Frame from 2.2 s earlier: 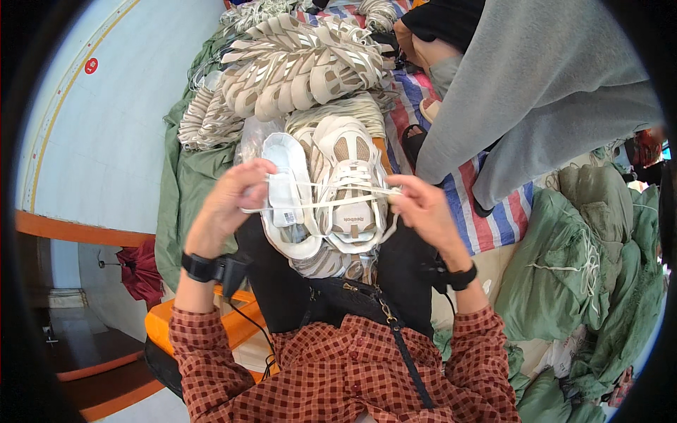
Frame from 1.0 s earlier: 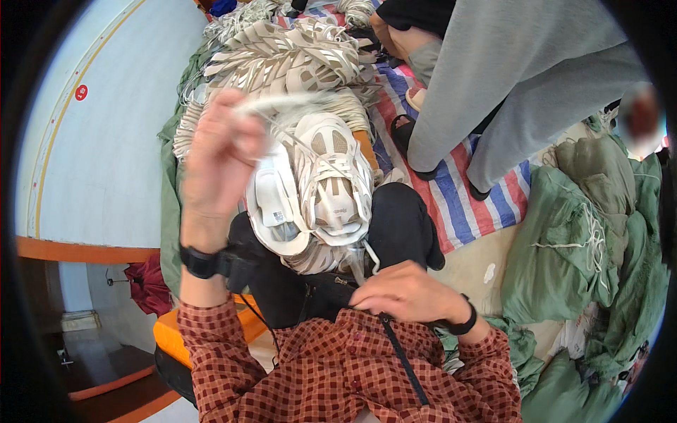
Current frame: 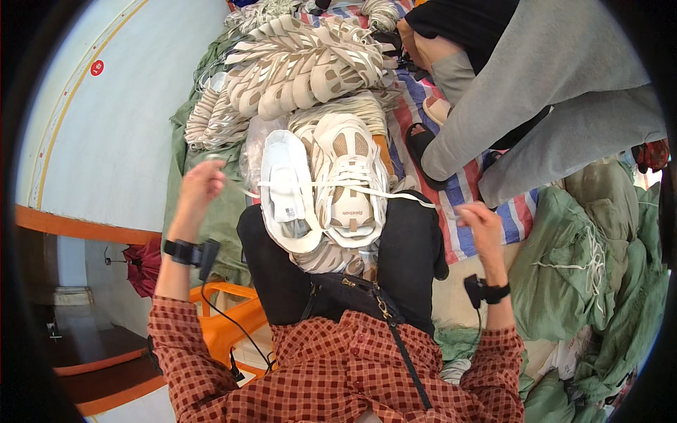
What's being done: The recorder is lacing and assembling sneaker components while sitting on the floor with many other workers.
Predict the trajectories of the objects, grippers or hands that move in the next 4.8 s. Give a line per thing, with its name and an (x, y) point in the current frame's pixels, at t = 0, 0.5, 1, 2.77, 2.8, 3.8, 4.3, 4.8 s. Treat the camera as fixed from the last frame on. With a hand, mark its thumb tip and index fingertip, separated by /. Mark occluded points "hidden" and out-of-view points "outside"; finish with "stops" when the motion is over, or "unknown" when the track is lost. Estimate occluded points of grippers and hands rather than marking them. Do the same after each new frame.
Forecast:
white shoelace: (347, 184) (348, 184) (342, 183) (350, 178) (350, 178) (364, 167) (350, 177) (343, 175)
left hand: (212, 168)/(221, 164) (307, 194)/(306, 194) (312, 196)/(313, 191) (331, 200)/(325, 185) (330, 200)/(324, 185) (342, 195)/(343, 181) (344, 215)/(341, 211) (328, 216)/(334, 205)
right hand: (462, 213)/(457, 208) (385, 191)/(385, 187) (374, 192)/(372, 173) (379, 201)/(385, 180) (380, 199)/(384, 178) (391, 158)/(394, 160) (368, 198)/(368, 194) (366, 191)/(363, 190)

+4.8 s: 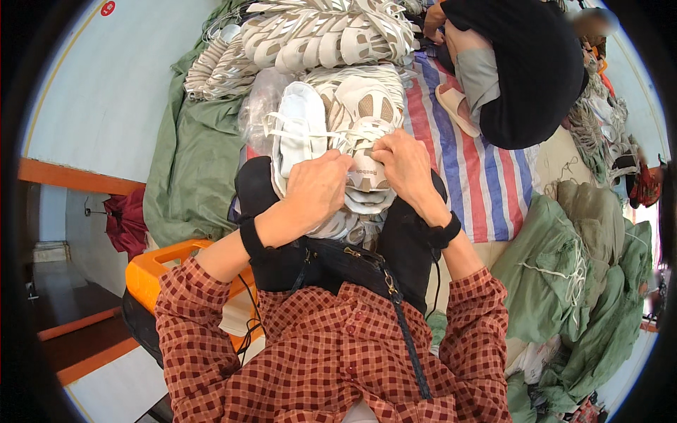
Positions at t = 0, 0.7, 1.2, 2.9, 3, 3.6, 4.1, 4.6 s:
white shoelace: (362, 139) (364, 137) (366, 136) (373, 138) (374, 139) (375, 140) (371, 138) (376, 142)
left hand: (342, 177)/(349, 167) (341, 177)/(354, 155) (349, 175)/(354, 144) (359, 152)/(354, 151) (364, 160)/(360, 158) (361, 162)/(360, 152) stops
right hand: (381, 159)/(379, 158) (379, 156)/(377, 147) (371, 165)/(375, 153) (391, 173)/(389, 157) (392, 174)/(388, 156) (392, 170)/(390, 161) (383, 167)/(379, 157) (404, 166)/(402, 150)

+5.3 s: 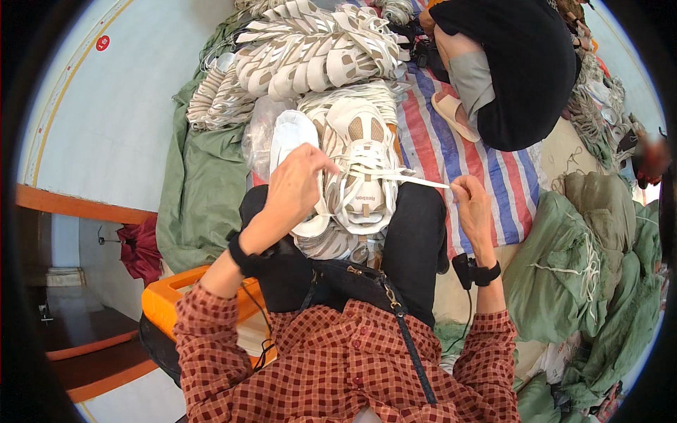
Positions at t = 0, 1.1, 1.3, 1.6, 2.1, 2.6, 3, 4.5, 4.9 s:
white shoelace: (370, 169) (371, 172) (371, 173) (371, 173) (371, 175) (363, 175) (356, 174) (365, 159) (370, 165)
left hand: (323, 181)/(331, 181) (346, 169)/(341, 166) (335, 170)/(331, 173) (349, 162)/(345, 166) (354, 194)/(348, 183) (286, 204)/(280, 198) (160, 186)/(157, 187) (349, 175)/(351, 171) (352, 173)/(357, 164)
right hand: (454, 184)/(455, 186) (481, 224)/(481, 232) (486, 227)/(487, 233) (541, 255)/(544, 260) (424, 188)/(423, 181) (400, 199)/(399, 191) (385, 178)/(387, 176) (379, 182)/(381, 178) (376, 176)/(381, 183)

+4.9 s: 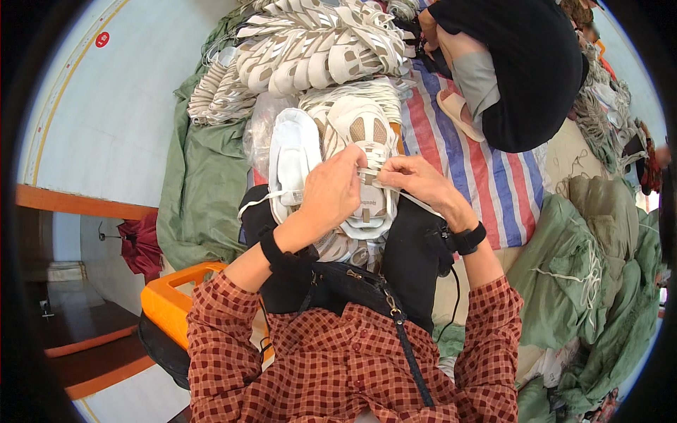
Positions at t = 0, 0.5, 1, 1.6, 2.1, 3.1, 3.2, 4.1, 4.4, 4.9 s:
left hand: (354, 175)/(359, 166) (339, 173)/(340, 164) (353, 186)/(344, 187) (352, 185)/(356, 179) (344, 179)/(341, 174) (348, 195)/(343, 176) (346, 192)/(337, 170) (134, 150)/(136, 143) (244, 154)/(252, 150) (371, 220)/(380, 185)
right hand: (379, 178)/(383, 185) (382, 190)/(389, 182) (388, 182)/(392, 199) (392, 203)/(381, 191) (420, 213)/(410, 196) (412, 188)/(409, 184) (413, 189)/(413, 188) (567, 237)/(566, 230) (461, 196)/(456, 195) (397, 185)/(401, 186)

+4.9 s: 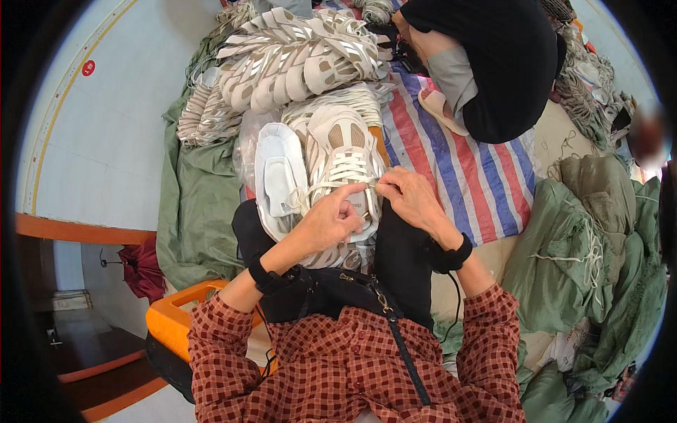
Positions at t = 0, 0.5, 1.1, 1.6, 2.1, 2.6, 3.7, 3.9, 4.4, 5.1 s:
left hand: (357, 223)/(363, 189) (302, 186)/(301, 186) (327, 184)/(323, 181) (328, 196)/(323, 183) (332, 202)/(335, 187) (335, 195)/(335, 185) (340, 190)/(339, 177) (326, 178)/(323, 166) (322, 179)/(317, 179) (333, 172)/(333, 165)
right hand: (380, 187)/(384, 187) (371, 184)/(375, 173) (349, 178)/(353, 174) (385, 195)/(387, 180) (387, 204)/(374, 187) (356, 268)/(361, 259) (423, 225)/(417, 235) (508, 239)/(499, 251) (496, 266)/(485, 271) (376, 206)/(375, 200)

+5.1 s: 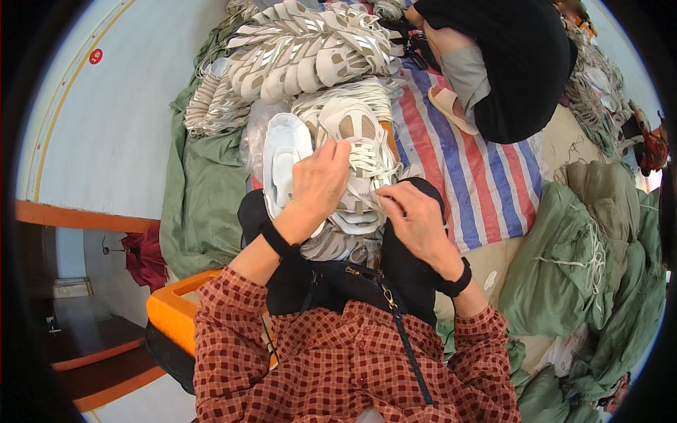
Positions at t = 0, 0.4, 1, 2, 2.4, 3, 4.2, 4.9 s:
left hand: (342, 163)/(343, 156) (327, 180)/(335, 171) (331, 175)/(330, 166) (350, 240)/(345, 249) (102, 169)/(105, 167) (336, 185)/(340, 170) (140, 161)/(145, 149) (317, 188)/(318, 188)
right hand: (385, 200)/(384, 193) (390, 218)/(398, 217) (427, 236)/(428, 240) (409, 191)/(398, 167) (387, 184)/(389, 161) (392, 213)/(398, 214) (514, 176)/(510, 174) (395, 190)/(391, 187)

